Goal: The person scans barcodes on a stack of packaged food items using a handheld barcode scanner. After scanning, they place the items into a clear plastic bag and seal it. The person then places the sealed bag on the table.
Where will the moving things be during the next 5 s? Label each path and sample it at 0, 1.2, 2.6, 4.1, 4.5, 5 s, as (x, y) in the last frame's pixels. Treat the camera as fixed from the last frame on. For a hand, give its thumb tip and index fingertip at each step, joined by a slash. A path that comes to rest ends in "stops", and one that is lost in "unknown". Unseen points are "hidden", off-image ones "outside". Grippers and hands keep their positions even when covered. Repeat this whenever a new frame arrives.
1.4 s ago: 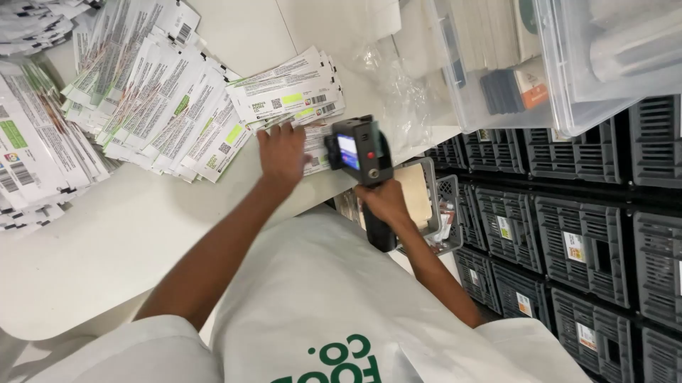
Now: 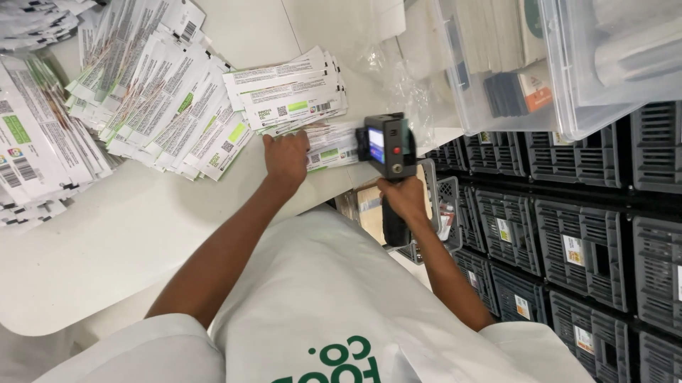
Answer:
black handheld scanner: (390, 156) (394, 154) (369, 159) (389, 155) (389, 153) (381, 159)
white and green food packet: (325, 153) (313, 127) hidden hidden hidden hidden
white and green food packet: hidden hidden hidden (320, 156) (322, 150) (296, 98)
left hand: (301, 159)/(300, 150) (291, 133)/(290, 124) (297, 146)/(304, 131) (282, 127)/(283, 114) (305, 157)/(300, 149) (303, 161)/(302, 148)
right hand: (375, 184)/(380, 194) (382, 181)/(383, 192) (360, 187)/(365, 200) (375, 182)/(377, 194) (377, 182)/(382, 192) (370, 188)/(374, 199)

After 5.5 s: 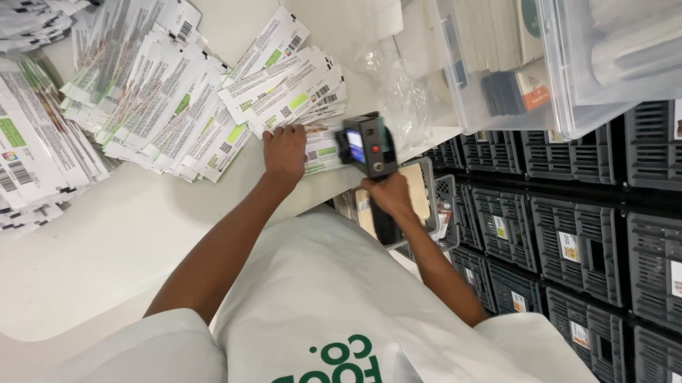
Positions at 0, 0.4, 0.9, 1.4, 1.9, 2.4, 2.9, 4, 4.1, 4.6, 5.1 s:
black handheld scanner: (370, 156) (389, 156) (392, 157) (390, 156) (383, 157) (374, 159) (367, 162) (373, 162) (391, 158) (382, 160) (355, 164)
white and green food packet: (318, 154) (304, 116) (295, 106) hidden hidden hidden hidden hidden hidden hidden hidden
white and green food packet: hidden (318, 156) (312, 131) (293, 106) hidden hidden hidden hidden hidden hidden hidden
white and green food packet: hidden hidden (318, 156) (315, 142) (295, 111) hidden hidden hidden hidden hidden hidden
white and green food packet: hidden hidden hidden hidden hidden hidden hidden (319, 157) (319, 149) (297, 110) hidden
left hand: (303, 156)/(299, 140) (284, 123)/(279, 109) (288, 140)/(291, 134) (292, 147)/(294, 142) (297, 154)/(298, 148) (294, 156)/(297, 151) (297, 165)/(297, 153) (301, 157)/(300, 150) (299, 154)/(300, 151) (298, 157)/(299, 147) (299, 157)/(296, 142)
right hand: (357, 185)/(367, 190) (376, 184)/(377, 196) (379, 186)/(381, 197) (377, 184)/(378, 194) (372, 187)/(377, 198) (362, 187)/(371, 196) (357, 192)/(365, 201) (363, 190)/(370, 199) (379, 186)/(382, 197) (368, 189)/(374, 199) (346, 190)/(354, 195)

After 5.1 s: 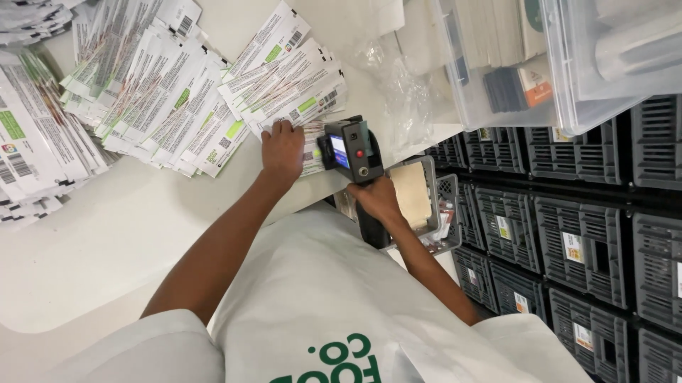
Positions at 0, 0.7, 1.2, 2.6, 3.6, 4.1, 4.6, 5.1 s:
black handheld scanner: (355, 161) (357, 162) (367, 162) (380, 165) (357, 172) stops
white and green food packet: hidden (314, 158) (302, 119) hidden hidden hidden hidden hidden
left hand: (299, 154)/(296, 138) (296, 156)/(296, 140) (287, 134)/(289, 121) (298, 165)/(297, 162) (297, 164)/(296, 157) (296, 163)/(295, 154) (301, 166)/(298, 150) (306, 169)/(298, 145)
right hand: (346, 187)/(354, 192) (348, 190)/(353, 197) (360, 191)/(362, 201) (368, 193)/(374, 203) (349, 195)/(353, 207) stops

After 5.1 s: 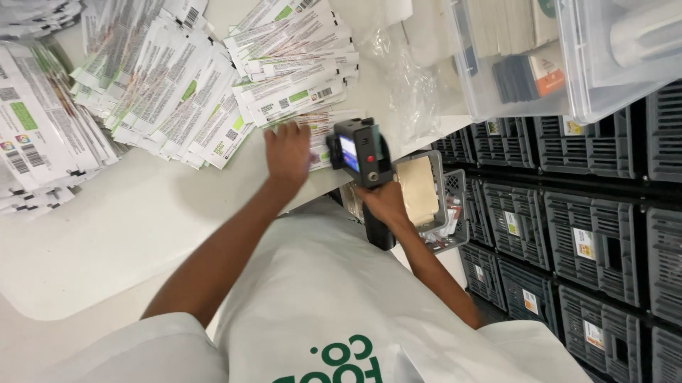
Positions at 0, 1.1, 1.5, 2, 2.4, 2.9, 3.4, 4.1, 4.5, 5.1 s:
black handheld scanner: (363, 164) (361, 164) (390, 158) (393, 154) (371, 158) (360, 160) (354, 162) (373, 158) (385, 156) (395, 161)
white and green food packet: hidden (320, 156) (311, 121) (287, 98) hidden hidden hidden hidden hidden hidden
white and green food packet: hidden hidden (320, 156) (318, 132) (297, 104) hidden hidden hidden hidden hidden
left hand: (312, 161)/(304, 136) (311, 158)/(304, 142) (295, 127)/(293, 117) (298, 139)/(299, 137) (303, 153)/(305, 155) (303, 156)/(301, 148) (301, 152)/(299, 147) (298, 152)/(300, 145) (301, 143)/(298, 130) (300, 151)/(297, 137)
right hand: (352, 186)/(361, 197) (353, 189)/(359, 200) (376, 185)/(379, 197) (380, 180)/(383, 193) (360, 184)/(368, 188) (349, 185)/(357, 189) (348, 187)/(356, 192) (362, 184)/(370, 193) (373, 182)/(374, 193) (379, 186)/(379, 198)

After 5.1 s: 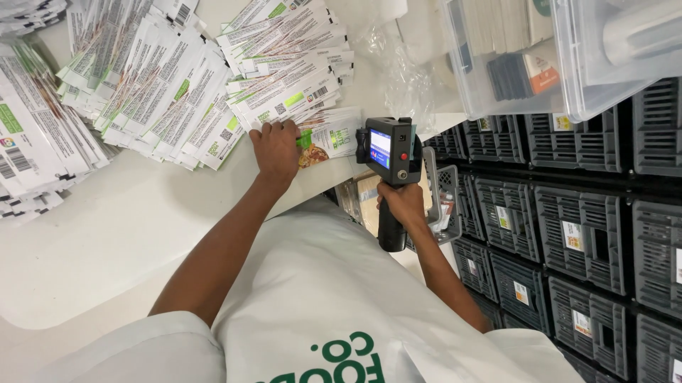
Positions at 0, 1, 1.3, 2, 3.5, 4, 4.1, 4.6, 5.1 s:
black handheld scanner: (392, 161) (404, 163) (401, 161) (392, 153) (367, 156) (381, 155) (362, 158) (371, 154) (379, 151)
white and green food packet with food picture: (318, 144) (313, 130) (292, 98) hidden hidden hidden hidden hidden hidden
white and green food packet: hidden hidden hidden hidden (312, 151) (303, 111) (294, 95) hidden hidden
white and green food packet: hidden hidden hidden hidden hidden (314, 152) (314, 152) (297, 96) hidden
white and green food packet: hidden hidden hidden hidden hidden hidden hidden (314, 152) (298, 99)
left hand: (296, 152)/(292, 138) (302, 138)/(300, 132) (307, 166)/(303, 153) (301, 150)/(299, 147) (289, 124)/(288, 112) (281, 117)/(280, 106) (300, 139)/(296, 123) (294, 135)/(289, 116) (287, 123)/(286, 108)
right hand: (376, 186)/(377, 198) (387, 188)/(387, 194) (380, 186)/(383, 194) (377, 178)/(382, 190) (358, 182)/(364, 196) (367, 179)/(373, 192) (352, 182)/(358, 195) (358, 181)/(362, 194) (363, 180)/(367, 192)

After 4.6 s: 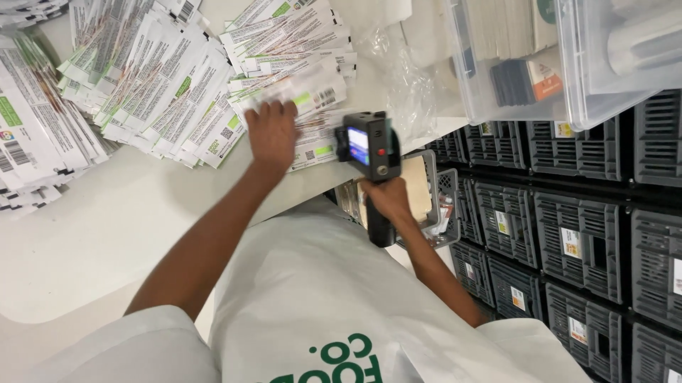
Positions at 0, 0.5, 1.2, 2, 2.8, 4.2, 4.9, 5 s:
black handheld scanner: (372, 157) (380, 155) (354, 159) (392, 153) (353, 163) (390, 150) (359, 154) (357, 156)
white and green food packet: (314, 153) (300, 100) hidden hidden hidden hidden hidden hidden
white and green food packet: hidden hidden hidden hidden hidden (307, 118) (295, 103) (295, 103)
left hand: (295, 135)/(291, 117) (288, 124)/(288, 108) (295, 153)/(293, 144) (294, 137)/(292, 135) (296, 159)/(296, 149) (285, 123)/(284, 116) (302, 149)/(300, 137) (296, 150)/(295, 140)
right hand: (358, 184)/(362, 197) (363, 183)/(366, 195) (349, 183)/(353, 194) (371, 181)/(379, 187) (344, 188)/(354, 196) (376, 178)/(376, 188) (353, 182)/(356, 195) (351, 182)/(358, 191)

